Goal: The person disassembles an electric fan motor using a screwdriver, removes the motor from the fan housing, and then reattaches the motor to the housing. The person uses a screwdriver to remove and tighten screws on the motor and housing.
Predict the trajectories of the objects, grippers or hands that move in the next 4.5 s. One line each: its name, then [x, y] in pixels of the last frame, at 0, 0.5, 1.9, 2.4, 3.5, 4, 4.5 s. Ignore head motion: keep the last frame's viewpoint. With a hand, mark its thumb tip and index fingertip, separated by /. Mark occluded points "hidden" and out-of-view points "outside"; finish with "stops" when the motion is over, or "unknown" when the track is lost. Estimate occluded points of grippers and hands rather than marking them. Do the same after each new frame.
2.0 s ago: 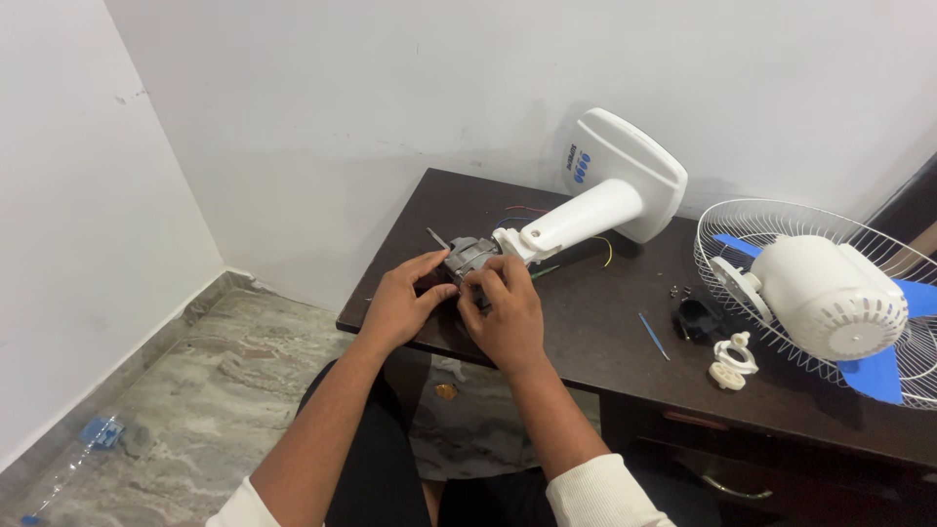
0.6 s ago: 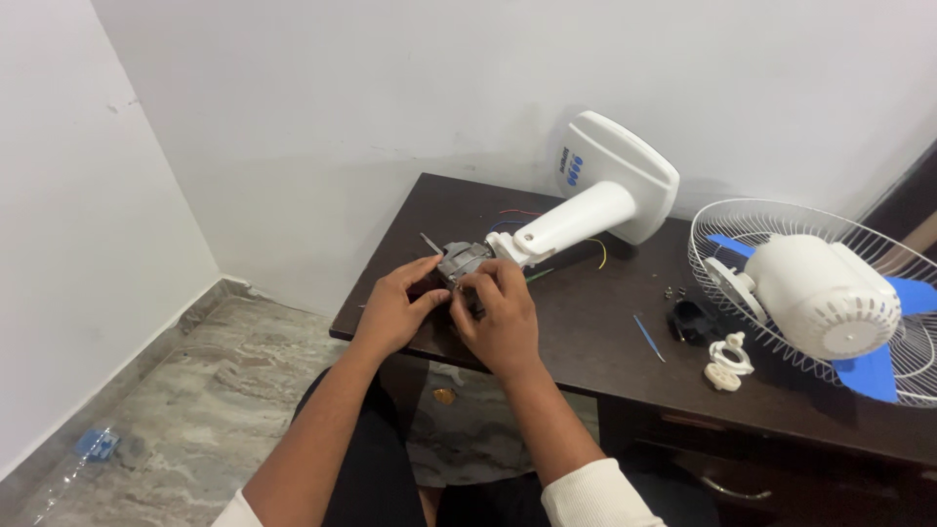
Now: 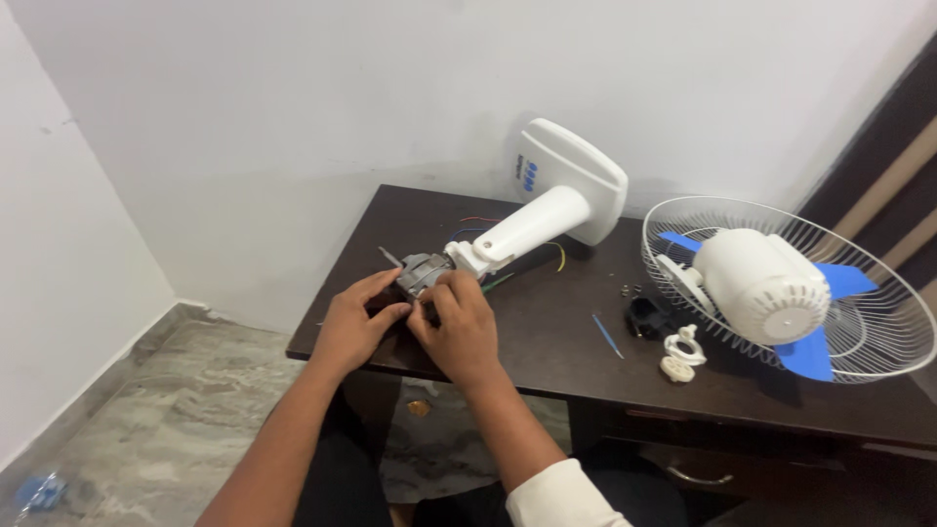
white fan stand with attached metal motor: [524, 228] [524, 228] [524, 228] [524, 228] [524, 228] [492, 224] [491, 232]
green-handled screwdriver: [498, 283] [498, 283] [498, 283] [498, 283] [498, 283] [452, 294] [453, 290]
left hand: [405, 308]/[397, 267] [408, 312]/[398, 271] [329, 332]/[304, 285] [318, 418]/[305, 380] [399, 308]/[376, 256] [445, 305]/[403, 248] [454, 303]/[399, 271]
right hand: [416, 305]/[426, 297] [419, 309]/[431, 303] [564, 267]/[576, 275] [461, 338]/[453, 341] [484, 320]/[467, 318] [459, 291]/[461, 275] [449, 307]/[464, 295]

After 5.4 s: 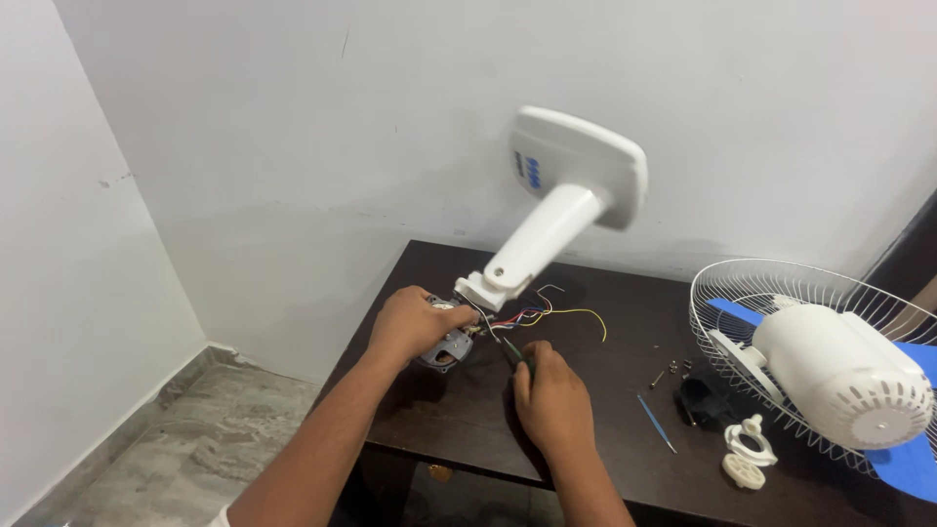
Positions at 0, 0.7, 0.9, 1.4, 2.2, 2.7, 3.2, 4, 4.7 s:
white fan stand with attached metal motor: [534, 244] [507, 217] [504, 217] [532, 244] [545, 290] [549, 291] [538, 280] [541, 278] [547, 283]
green-handled screwdriver: [511, 353] [529, 340] [531, 336] [542, 359] [555, 397] stops
left hand: [472, 318]/[441, 326] [459, 327]/[430, 314] [460, 327]/[430, 314] [469, 331]/[433, 311] [474, 344]/[435, 312] [472, 328]/[436, 312] [432, 323]/[442, 310] [449, 331]/[442, 315] [449, 329]/[446, 321]
right hand: [520, 364]/[528, 353] [533, 356]/[535, 337] [532, 359]/[533, 340] [527, 373]/[531, 360] [491, 392]/[491, 348] [496, 383]/[507, 368] [462, 396]/[484, 328] [440, 383]/[485, 316] [447, 378]/[490, 318]

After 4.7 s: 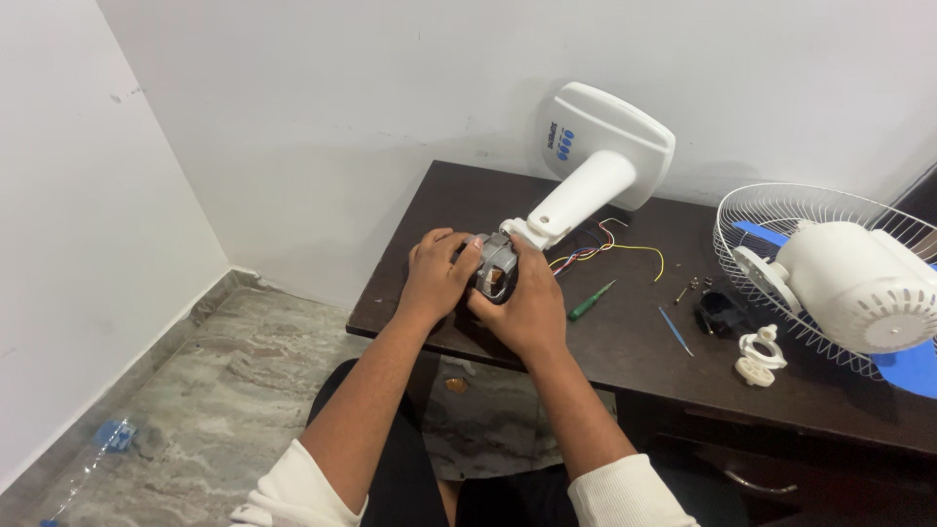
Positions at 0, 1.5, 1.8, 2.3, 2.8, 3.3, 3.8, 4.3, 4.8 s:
white fan stand with attached metal motor: [574, 201] [547, 193] [543, 199] [545, 196] [536, 192] stops
left hand: [478, 245]/[472, 241] [494, 271]/[481, 257] [501, 269]/[473, 274] [501, 268]/[466, 281] [501, 269]/[467, 281] [499, 268]/[466, 284] [510, 311]/[495, 250] [495, 324]/[501, 251] [489, 333]/[492, 254]
right hand: [477, 290]/[518, 234] [494, 322]/[517, 249] [498, 321]/[520, 255] [499, 319]/[521, 255] [507, 321]/[523, 256] [510, 321]/[522, 256] [503, 316]/[518, 251] [498, 323]/[520, 253] [512, 318]/[526, 259]

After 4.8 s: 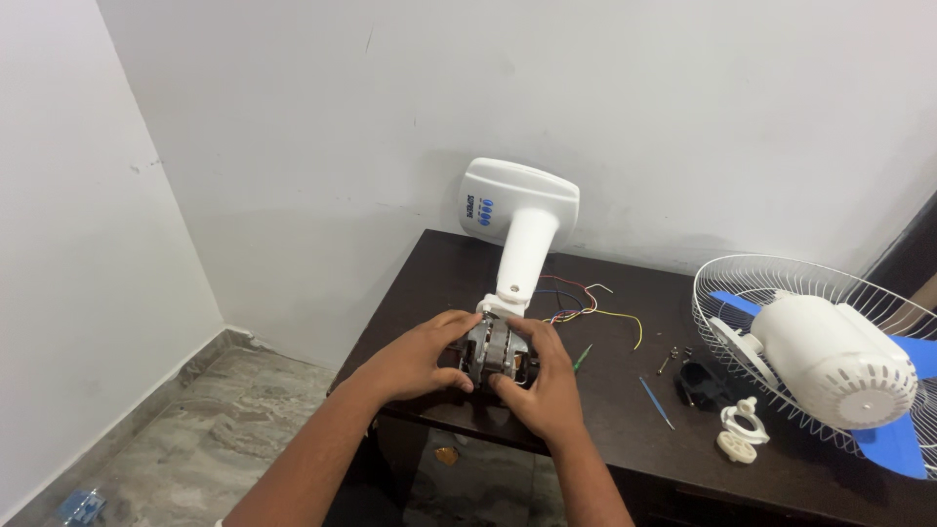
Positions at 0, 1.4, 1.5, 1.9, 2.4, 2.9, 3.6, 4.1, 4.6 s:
white fan stand with attached metal motor: [521, 261] [518, 258] [520, 258] [521, 258] [510, 257] [486, 263] [462, 266] [457, 263] [446, 266]
left hand: [474, 395]/[480, 315] [476, 388]/[480, 315] [478, 387]/[482, 317] [497, 400]/[499, 330] [486, 272]/[498, 284] [483, 289]/[493, 286] [480, 286]/[484, 285] [475, 287]/[480, 280] [469, 285]/[479, 281]
right hand: [497, 380]/[512, 321] [494, 375]/[510, 315] [486, 371]/[518, 310] [492, 357]/[525, 319] [501, 368]/[519, 326] [523, 367]/[541, 319] [557, 356]/[562, 327] [546, 367]/[557, 324] [507, 366]/[546, 323]

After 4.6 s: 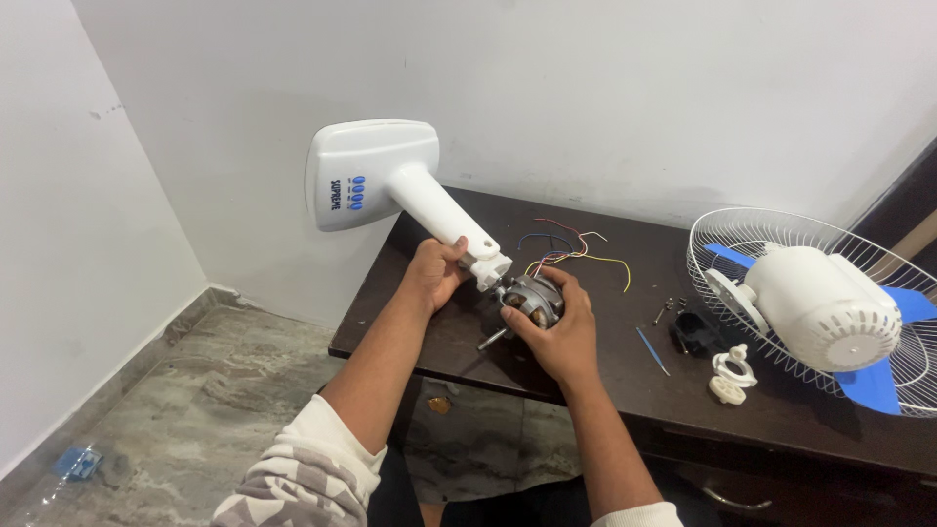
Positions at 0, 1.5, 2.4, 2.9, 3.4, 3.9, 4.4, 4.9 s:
white fan stand with attached metal motor: [444, 217] [474, 213] [483, 215] stops
left hand: [465, 237]/[475, 233] [532, 352]/[497, 284] [480, 367]/[472, 291] [497, 373]/[472, 290] [488, 374]/[471, 291] [485, 374]/[475, 292] [490, 380]/[481, 296] [493, 383]/[472, 292]
right hand: [508, 313]/[546, 271] [546, 282]/[539, 284] [495, 349]/[494, 285] [495, 356]/[495, 291] stops

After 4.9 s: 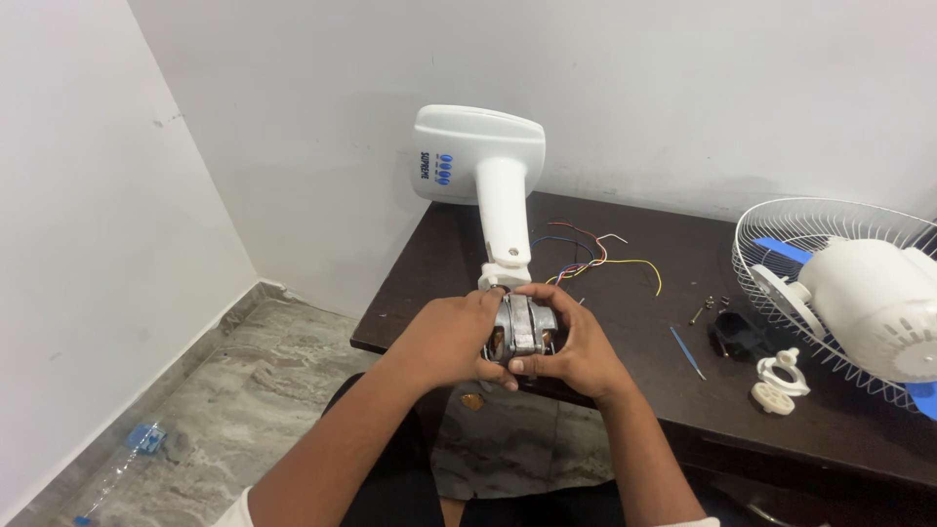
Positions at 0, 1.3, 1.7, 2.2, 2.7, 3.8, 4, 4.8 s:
white fan stand with attached metal motor: [505, 220] [507, 219] [504, 221] [505, 216] [508, 218] [515, 225] [498, 225] [442, 249]
left hand: [511, 394]/[491, 298] [546, 362]/[493, 297] [536, 344]/[494, 295] [532, 339]/[494, 293] [519, 376]/[502, 278] [583, 318]/[573, 327] [595, 309]/[569, 323] [593, 258]/[571, 287]
right hand: [512, 370]/[518, 295] [530, 325]/[526, 297] [541, 306]/[524, 294] [539, 304]/[528, 296] [550, 301]/[547, 294] [607, 296]/[600, 288] [610, 294]/[600, 288] [595, 324]/[596, 303]

